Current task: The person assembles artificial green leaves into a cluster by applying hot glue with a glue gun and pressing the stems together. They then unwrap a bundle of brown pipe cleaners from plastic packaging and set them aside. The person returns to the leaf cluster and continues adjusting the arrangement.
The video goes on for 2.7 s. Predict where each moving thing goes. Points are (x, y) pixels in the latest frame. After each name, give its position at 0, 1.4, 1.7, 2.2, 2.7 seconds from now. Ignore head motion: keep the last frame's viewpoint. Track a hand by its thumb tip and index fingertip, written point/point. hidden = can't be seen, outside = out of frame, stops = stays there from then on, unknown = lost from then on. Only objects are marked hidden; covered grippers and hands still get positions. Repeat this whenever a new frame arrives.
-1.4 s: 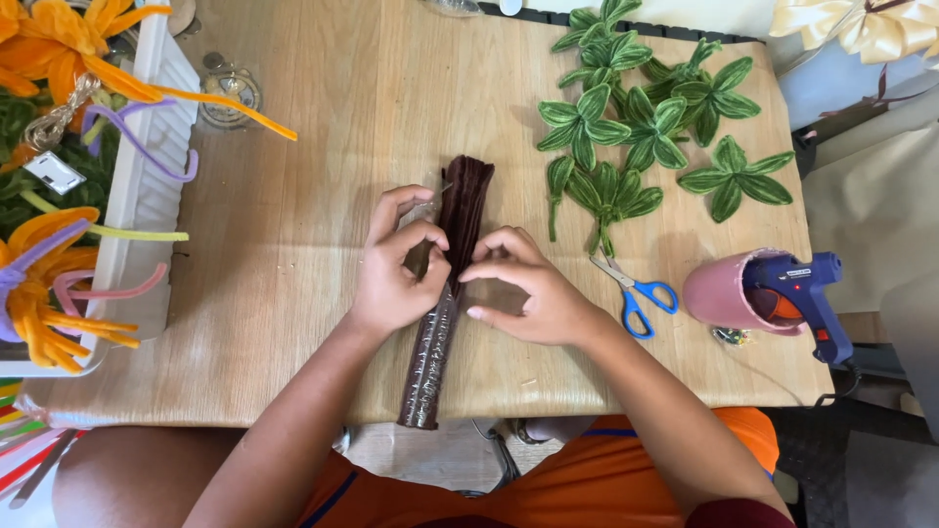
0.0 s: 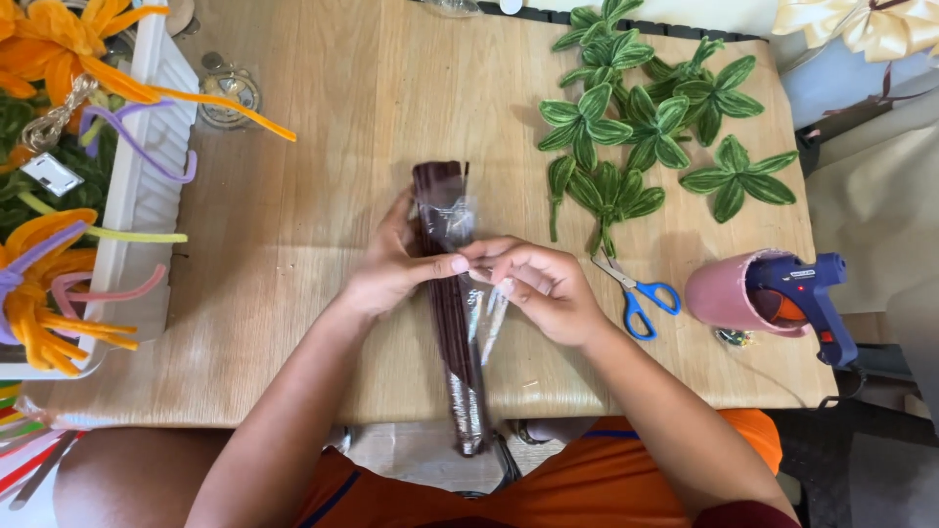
bundle of brown pipe cleaners: (452, 305) (413, 230) (428, 230) (339, 240) (384, 244)
clear plastic packaging: (469, 315) (684, 285) (716, 290) (691, 302) (674, 307)
left hand: (464, 261)/(436, 180) (381, 181)/(350, 168) (402, 183)/(346, 160) (344, 169)/(310, 144) (391, 195)/(358, 92)
right hand: (497, 282)/(491, 285) (724, 235)/(739, 215) (714, 246)/(730, 225) (734, 230)/(712, 232) (706, 239)/(695, 251)

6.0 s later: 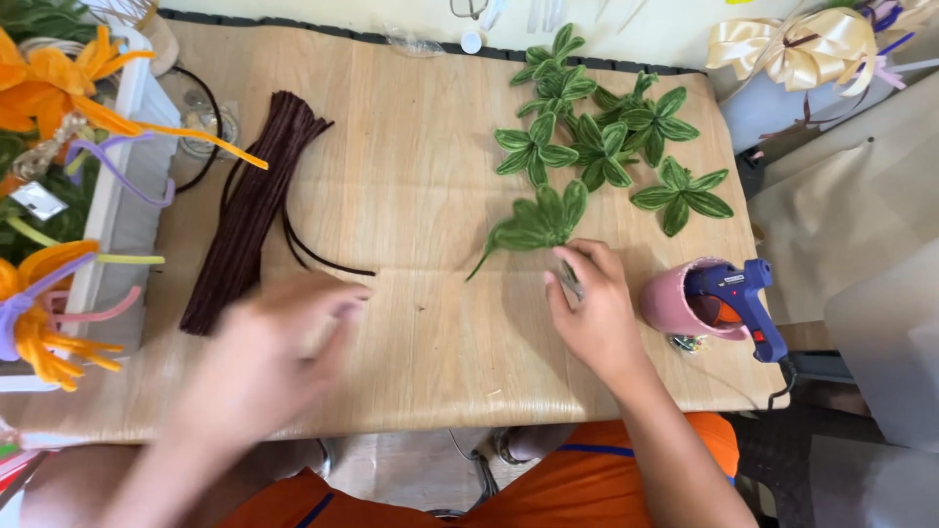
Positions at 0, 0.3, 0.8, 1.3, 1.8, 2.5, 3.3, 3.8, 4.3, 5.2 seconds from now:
green pipe-cleaner leaf cluster: (543, 224) (483, 256) (473, 281) (469, 281) (465, 280) (451, 304) (451, 291) (459, 296) (456, 275) (437, 253)
left hand: (338, 319)/(357, 298) (473, 334)/(478, 289) (476, 306)/(467, 317) (476, 301)/(466, 316) (478, 326)/(476, 299) (484, 335)/(486, 300) (478, 315)/(485, 302) (484, 321)/(491, 318) (473, 306)/(466, 340) (434, 282)/(470, 264)
right hand: (549, 276)/(554, 251) (515, 313)/(501, 288) (504, 300)/(508, 290) (488, 305)/(491, 296) (496, 303)/(489, 316) (487, 321)/(488, 325) (488, 320)/(495, 332) (489, 322)/(485, 305) (490, 310)/(494, 289) (724, 297)/(775, 304)

